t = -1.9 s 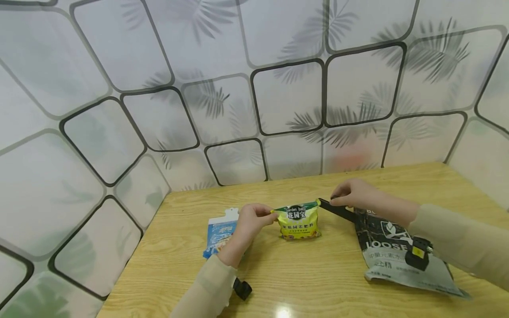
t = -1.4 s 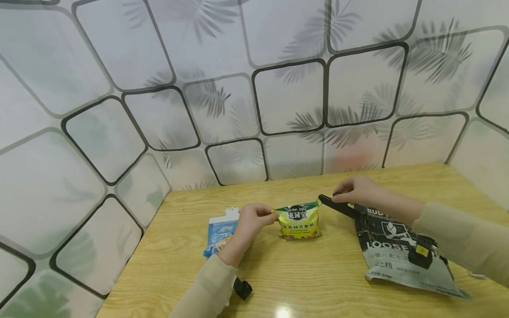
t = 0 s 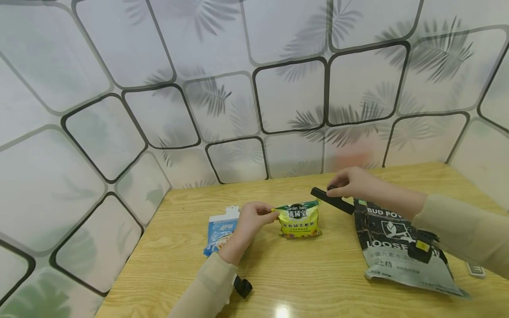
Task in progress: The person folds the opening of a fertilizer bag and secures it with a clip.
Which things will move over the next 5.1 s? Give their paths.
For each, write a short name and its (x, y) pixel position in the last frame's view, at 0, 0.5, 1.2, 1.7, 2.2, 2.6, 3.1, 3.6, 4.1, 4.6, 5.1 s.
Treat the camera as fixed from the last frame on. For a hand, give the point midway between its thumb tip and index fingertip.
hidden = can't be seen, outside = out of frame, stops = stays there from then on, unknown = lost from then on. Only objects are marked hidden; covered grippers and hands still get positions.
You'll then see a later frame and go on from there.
black bag clip: (332, 200) (330, 200) (324, 201) (318, 202) (312, 199) (310, 200) (304, 200) (301, 202) (299, 202) (297, 204) (296, 207)
right hand: (326, 191) (324, 193) (318, 194) (311, 197) (307, 195) (305, 198) (302, 200) (301, 204) (300, 205) (300, 208) (301, 211)

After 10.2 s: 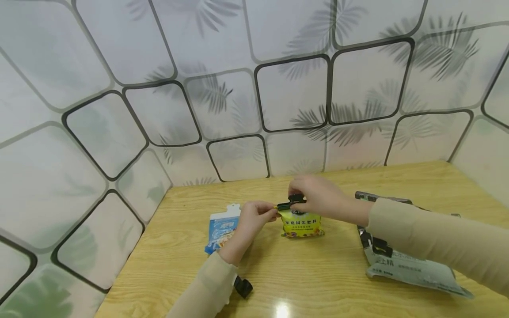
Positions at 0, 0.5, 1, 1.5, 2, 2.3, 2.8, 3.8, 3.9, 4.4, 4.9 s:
right hand: (291, 204) (298, 207) (305, 207) (310, 208) (311, 208) (311, 208) (312, 207) (314, 206) (314, 206) (315, 207) (317, 212)

